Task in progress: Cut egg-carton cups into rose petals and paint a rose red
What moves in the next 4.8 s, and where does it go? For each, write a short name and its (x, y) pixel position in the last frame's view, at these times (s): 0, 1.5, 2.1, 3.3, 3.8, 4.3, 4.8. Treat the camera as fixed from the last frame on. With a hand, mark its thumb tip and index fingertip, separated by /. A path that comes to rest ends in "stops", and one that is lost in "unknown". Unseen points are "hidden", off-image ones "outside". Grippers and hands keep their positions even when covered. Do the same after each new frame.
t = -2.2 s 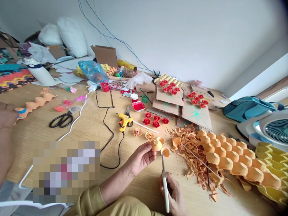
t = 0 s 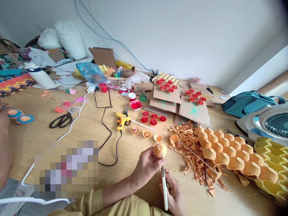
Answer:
left hand: (167, 160)/(161, 158) (154, 146)/(155, 150) (161, 153)/(156, 154) (164, 156)/(160, 157) (163, 154)/(160, 157) (166, 159)/(161, 156) (168, 161)/(161, 156)
right hand: (161, 180)/(162, 189) (159, 184)/(157, 186) (160, 183)/(156, 182) (161, 183)/(156, 183) (161, 180)/(160, 186) stops

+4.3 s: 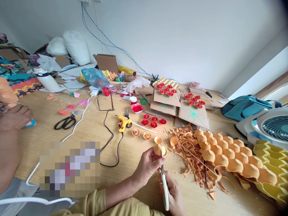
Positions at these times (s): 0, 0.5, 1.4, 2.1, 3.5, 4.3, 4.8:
left hand: (166, 159)/(161, 157) (167, 160)/(162, 156) (154, 148)/(156, 151) (162, 154)/(159, 155) (167, 160)/(162, 155) (161, 152)/(159, 154) (155, 150)/(156, 150)

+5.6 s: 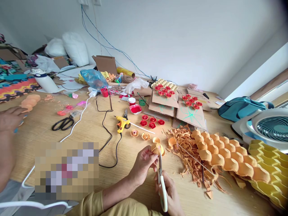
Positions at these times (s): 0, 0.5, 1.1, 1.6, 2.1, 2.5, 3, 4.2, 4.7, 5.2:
orange egg-carton cup: (157, 149) (157, 149) (156, 151) (155, 149) (154, 149) (154, 150) (156, 148) (145, 134) (142, 136) (146, 136)
left hand: (160, 155)/(155, 156) (160, 155)/(157, 157) (164, 158)/(158, 157) (164, 155)/(159, 156) (162, 154)/(156, 156) (162, 155)/(157, 156) (165, 164)/(161, 161) (162, 162)/(159, 161) (139, 141)/(143, 130) (146, 140)/(148, 132)
right hand: (158, 183)/(154, 185) (159, 184)/(154, 184) (158, 182)/(156, 188) (158, 180)/(158, 190) (157, 179)/(159, 189) (157, 180)/(160, 189) (158, 178)/(160, 186) (157, 181)/(159, 189) (159, 183)/(157, 178) (160, 182)/(157, 176)

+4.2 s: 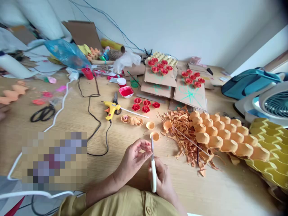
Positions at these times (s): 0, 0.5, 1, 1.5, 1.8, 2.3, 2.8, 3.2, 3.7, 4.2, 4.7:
white-handled scissors: (153, 162) (156, 164) (156, 163) (171, 151) (174, 151) (175, 152) (174, 152) (176, 153) (178, 155) (163, 159) (154, 162)
orange egg-carton cup: (133, 121) (132, 123) (135, 123) (155, 150) (158, 156) (158, 153) (157, 153) (159, 154) (162, 152) (150, 136) (147, 133)
left hand: (152, 151)/(150, 149) (129, 128)/(133, 116) (136, 126)/(138, 117) (155, 150)/(160, 143) (155, 150)/(161, 144) (161, 159)/(159, 143) (160, 158)/(159, 142) (160, 157)/(158, 141) (161, 160)/(161, 154) (151, 143)/(149, 140) (147, 139)/(147, 134)
right hand: (149, 167)/(151, 173) (150, 169)/(149, 164) (150, 169)/(148, 162) (164, 157)/(162, 150) (163, 155)/(165, 149) (164, 156)/(166, 151) (164, 156)/(165, 151) (165, 157)/(167, 151) (163, 157)/(168, 152) (160, 164)/(153, 160) (147, 170)/(147, 168)

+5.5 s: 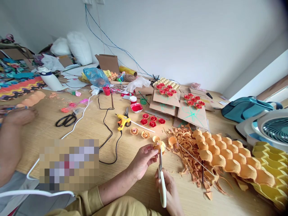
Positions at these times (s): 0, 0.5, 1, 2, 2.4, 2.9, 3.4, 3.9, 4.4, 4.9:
white-handled scissors: (162, 174) (162, 174) (161, 175) (162, 175) (167, 173) (168, 173) (171, 170) (172, 169) (167, 170) (159, 172)
orange egg-carton cup: (160, 147) (160, 147) (158, 148) (151, 142) (148, 148) (141, 145) stops
orange egg-carton cup: (161, 150) (161, 150) (161, 150) (161, 150) (161, 150) (161, 150) (161, 150) (163, 155) (159, 147) (154, 140)
left hand: (159, 150)/(158, 150) (159, 150)/(159, 150) (166, 157)/(161, 153) (153, 148)/(151, 148) (149, 153)/(149, 149) (144, 148)/(144, 141) (151, 153)/(152, 150) (161, 159)/(161, 162) (157, 149)/(156, 150) (149, 142)/(150, 143)
right hand: (156, 178)/(154, 180) (157, 178)/(155, 181) (157, 178)/(156, 184) (156, 179)/(156, 184) (162, 175)/(159, 177) (163, 176)/(160, 183) (166, 174)/(161, 172) (170, 175)/(163, 168) (164, 175)/(161, 173) (156, 178)/(154, 182)

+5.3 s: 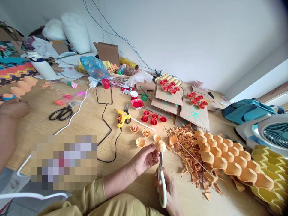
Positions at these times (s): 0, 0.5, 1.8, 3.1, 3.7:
left hand: (157, 148)/(155, 147) (157, 148)/(156, 147) (167, 158)/(162, 155) (159, 147)/(154, 149) (162, 152)/(157, 154)

